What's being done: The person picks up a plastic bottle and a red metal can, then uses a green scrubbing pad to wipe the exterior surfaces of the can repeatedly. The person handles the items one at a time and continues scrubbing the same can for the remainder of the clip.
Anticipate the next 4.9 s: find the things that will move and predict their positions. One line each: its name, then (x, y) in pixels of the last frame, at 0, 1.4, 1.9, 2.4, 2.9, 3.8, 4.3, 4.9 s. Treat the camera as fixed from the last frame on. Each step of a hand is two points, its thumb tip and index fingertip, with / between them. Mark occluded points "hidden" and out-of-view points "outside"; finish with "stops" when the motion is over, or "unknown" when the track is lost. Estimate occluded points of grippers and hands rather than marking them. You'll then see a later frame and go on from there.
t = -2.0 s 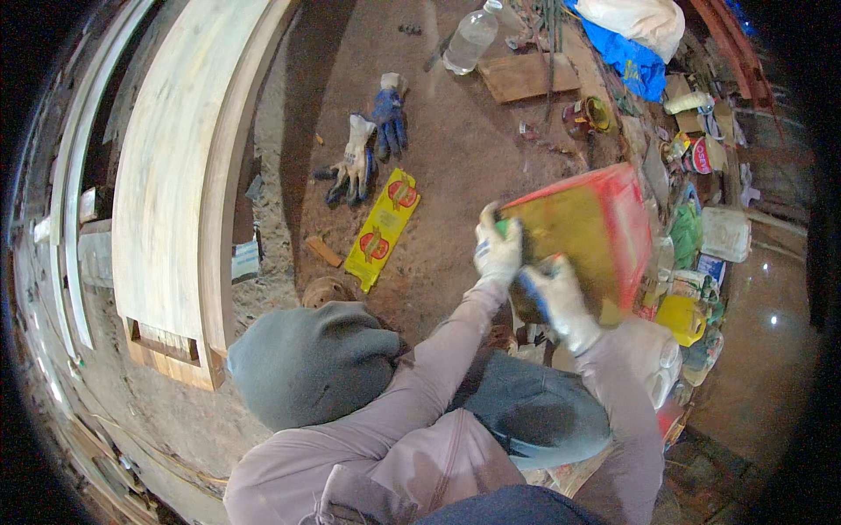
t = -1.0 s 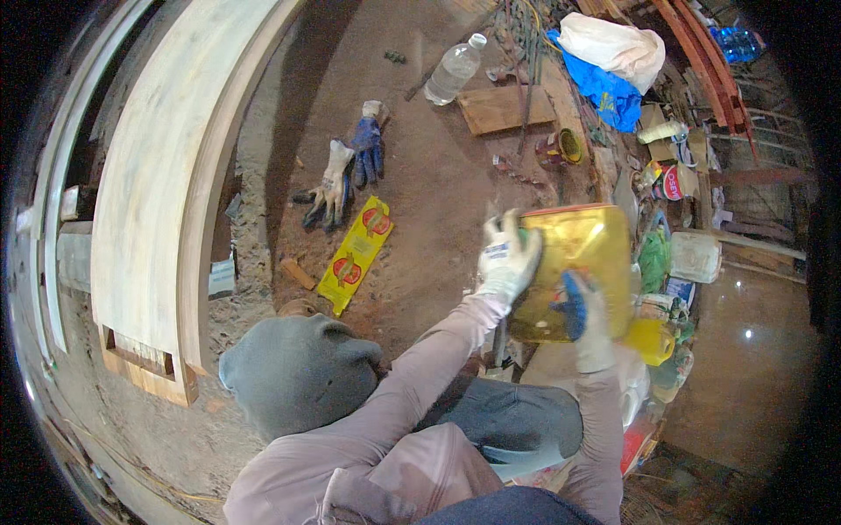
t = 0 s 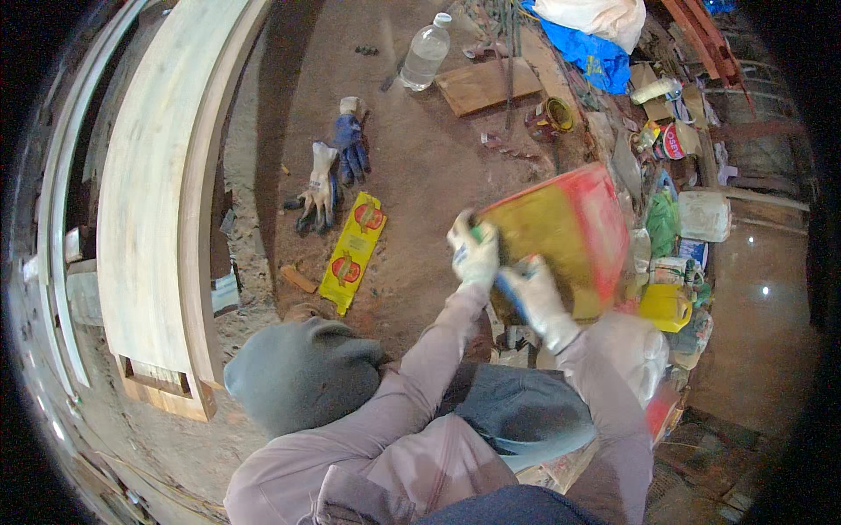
red and gold metal can with green cap: (556, 241) (545, 251) (589, 249) (562, 242) (543, 246) (577, 243) (548, 243) (548, 245)
left hand: (491, 223)/(472, 210) (477, 231)/(462, 217) (539, 204)/(525, 189) (503, 208)/(494, 197) (467, 230)/(454, 220) (525, 207)/(510, 192) (474, 230)/(464, 217) (470, 237)/(457, 226)
right hand: (504, 272)/(518, 271) (496, 283)/(507, 280) (579, 245)/(579, 247) (549, 260)/(550, 261) (491, 287)/(502, 286) (570, 247)/(570, 253) (501, 280)/(508, 276) (499, 288)/(514, 281)

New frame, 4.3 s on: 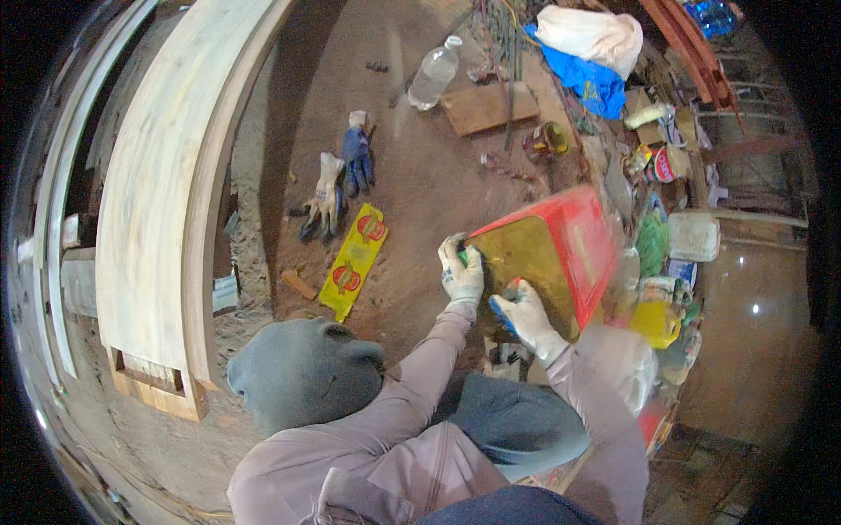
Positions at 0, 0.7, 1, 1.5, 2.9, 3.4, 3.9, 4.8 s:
red and gold metal can with green cap: (543, 259) (543, 260) (588, 252) (550, 262) (562, 258) (544, 260) (570, 263) (545, 258)
left hand: (472, 244)/(463, 232) (468, 252)/(456, 240) (554, 200)/(543, 187) (489, 224)/(481, 214) (504, 222)/(500, 213) (480, 241)/(459, 232) (536, 221)/(518, 202) (473, 239)/(461, 227)
right hand: (498, 292)/(504, 289) (495, 300)/(509, 294) (586, 241)/(583, 247) (524, 273)/(529, 277) (539, 268)/(542, 270) (493, 293)/(505, 290) (553, 263)/(557, 265) (490, 295)/(500, 291)

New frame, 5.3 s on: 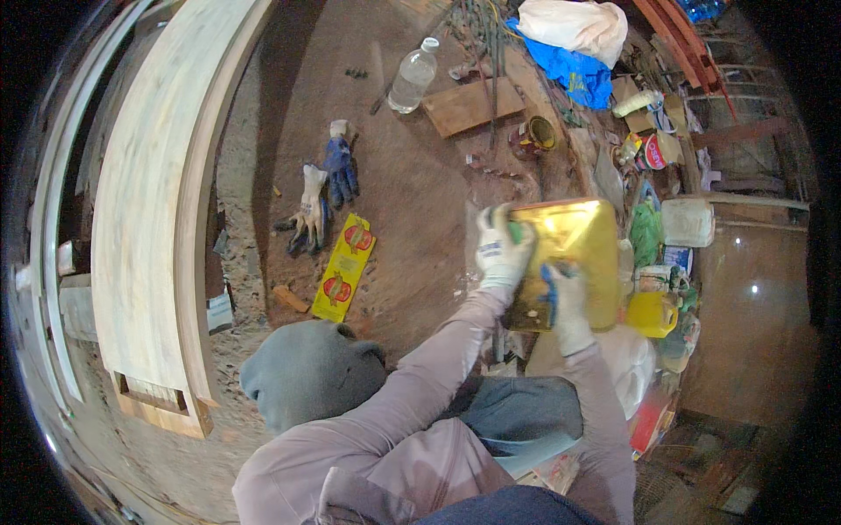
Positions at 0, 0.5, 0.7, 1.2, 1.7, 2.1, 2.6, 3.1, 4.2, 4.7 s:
red and gold metal can with green cap: (561, 261) (587, 260) (551, 260) (588, 261) (544, 263) (583, 268) (573, 247) (570, 239) stops
left hand: (523, 228)/(505, 210) (549, 225)/(534, 208) (506, 230)/(490, 214) (556, 219)/(539, 202) (483, 234)/(472, 224) (566, 250)/(553, 203) (580, 242)/(555, 189) (580, 202)/(565, 157) (587, 189)/(570, 165) (588, 189)/(572, 166)
right hand: (547, 264)/(549, 267) (581, 263)/(581, 266) (529, 272)/(535, 273) (582, 253)/(584, 258) (515, 274)/(520, 281) (597, 256)/(595, 249) (610, 224)/(609, 218) (620, 202)/(636, 201) (619, 215)/(628, 228) (616, 219)/(620, 226)

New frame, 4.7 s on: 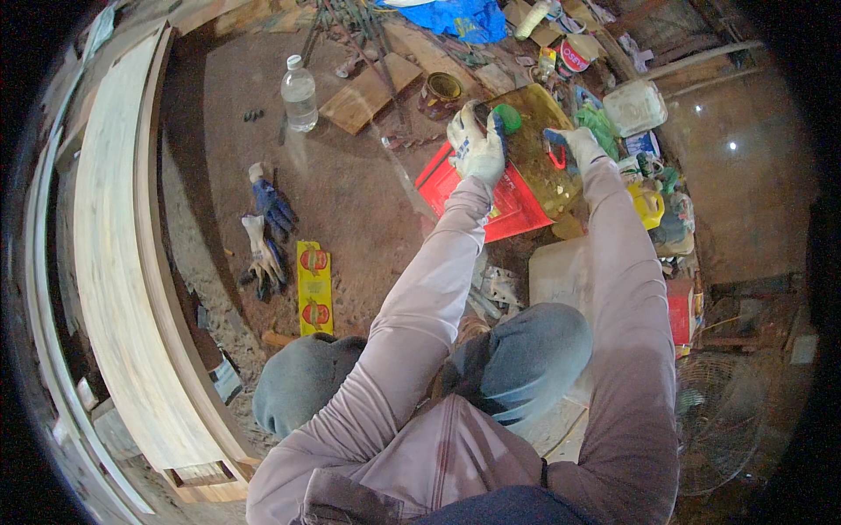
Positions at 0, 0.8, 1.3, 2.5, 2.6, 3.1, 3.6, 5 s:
red and gold metal can with green cap: (506, 167) (429, 216) (459, 201) (459, 201) (433, 219) (466, 200) (420, 230) (424, 228)
left hand: (497, 116)/(474, 103) (304, 231)/(327, 212) (378, 191)/(351, 177) (386, 186)/(355, 179) (346, 213)/(327, 205) (389, 177)/(359, 173) (319, 243)/(310, 235) (323, 230)/(310, 225)
right hand: (550, 132)/(557, 138) (376, 244)/(385, 253) (399, 226)/(424, 208) (408, 203)/(414, 220) (363, 257)/(378, 252) (426, 198)/(439, 212) (358, 295)/(380, 287) (371, 284)/(389, 275)

